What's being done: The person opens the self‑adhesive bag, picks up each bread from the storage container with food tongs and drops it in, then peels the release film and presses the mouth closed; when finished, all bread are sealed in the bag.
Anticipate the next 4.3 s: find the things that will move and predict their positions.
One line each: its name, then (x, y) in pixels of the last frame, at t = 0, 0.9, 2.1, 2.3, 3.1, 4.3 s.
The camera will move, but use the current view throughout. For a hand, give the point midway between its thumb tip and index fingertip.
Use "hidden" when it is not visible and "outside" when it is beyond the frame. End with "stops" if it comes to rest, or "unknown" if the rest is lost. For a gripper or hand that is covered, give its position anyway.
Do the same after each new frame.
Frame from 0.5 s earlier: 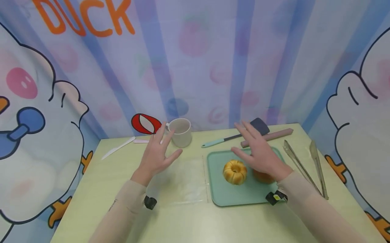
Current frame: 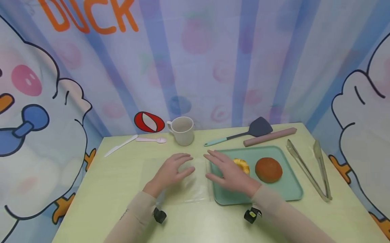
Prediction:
left hand: (193, 160) (188, 174) (180, 166) stops
right hand: (204, 161) (202, 176) (202, 176) (201, 176) (201, 170) (282, 152)

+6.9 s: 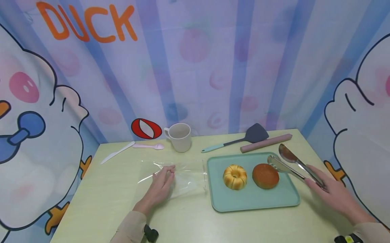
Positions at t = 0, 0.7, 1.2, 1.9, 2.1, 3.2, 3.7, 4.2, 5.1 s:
round brown bun: (265, 176) (265, 176) (265, 176) (265, 175) (265, 172) (220, 164) (206, 171) (203, 174) (201, 174)
metal food tongs: (299, 169) (288, 183) (285, 183) (286, 184) (287, 181) (243, 169) (226, 173) (225, 173) (221, 170)
right hand: (297, 168) (286, 177) (283, 180) (284, 180) (285, 178) (243, 166) (231, 169) (226, 170) (222, 167)

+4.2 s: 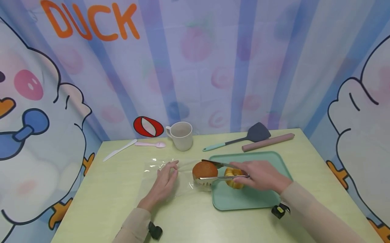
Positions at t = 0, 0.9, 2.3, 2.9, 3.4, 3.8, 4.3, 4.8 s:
round brown bun: (205, 173) (202, 173) (186, 179) (183, 177) (180, 177) (179, 177) (179, 178) (178, 181)
metal food tongs: (226, 171) (223, 169) (204, 174) (201, 174) (198, 174) (197, 174) (195, 176) (200, 175)
right hand: (228, 169) (224, 166) (208, 170) (205, 169) (200, 170) (202, 174) stops

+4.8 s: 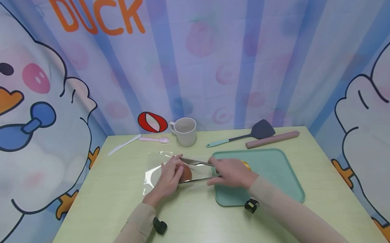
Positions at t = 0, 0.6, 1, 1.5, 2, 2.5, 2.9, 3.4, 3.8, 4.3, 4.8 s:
yellow pumpkin-shaped bread: (244, 167) (244, 167) (244, 167) (244, 167) (244, 167) (244, 167) (245, 173) (246, 174) (244, 170) (232, 163) (218, 167)
metal food tongs: (203, 171) (220, 168) (237, 164) (258, 167) (267, 176) (266, 180) (265, 179) (263, 178) (263, 175) (251, 168) (238, 169)
right hand: (207, 171) (224, 165) (241, 162) (259, 165) (267, 172) (266, 176) (267, 176) (265, 176) (265, 174) (254, 168) (244, 171)

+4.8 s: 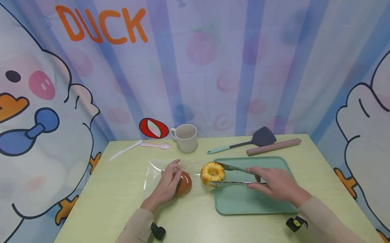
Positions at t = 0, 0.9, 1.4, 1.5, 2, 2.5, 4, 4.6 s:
yellow pumpkin-shaped bread: (213, 174) (206, 176) (205, 178) (205, 177) (203, 176) (201, 176) stops
metal food tongs: (238, 175) (231, 176) (231, 176) (231, 176) (228, 175) (225, 176) (263, 171) (291, 169)
right hand: (245, 178) (235, 175) (235, 174) (234, 174) (231, 173) (228, 174) (262, 169) (290, 167)

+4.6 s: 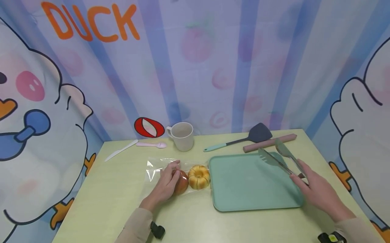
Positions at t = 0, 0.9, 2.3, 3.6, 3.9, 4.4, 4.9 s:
clear plastic bag: (177, 177) (177, 177) (175, 178) (176, 177) (176, 177) (176, 178) (177, 185)
metal food tongs: (287, 165) (312, 172) (318, 179) stops
left hand: (181, 167) (181, 166) (194, 154) (207, 157) (207, 157) (206, 156) (199, 153)
right hand: (286, 163) (308, 168) (278, 159) (202, 189) (202, 190) (201, 192) (203, 189)

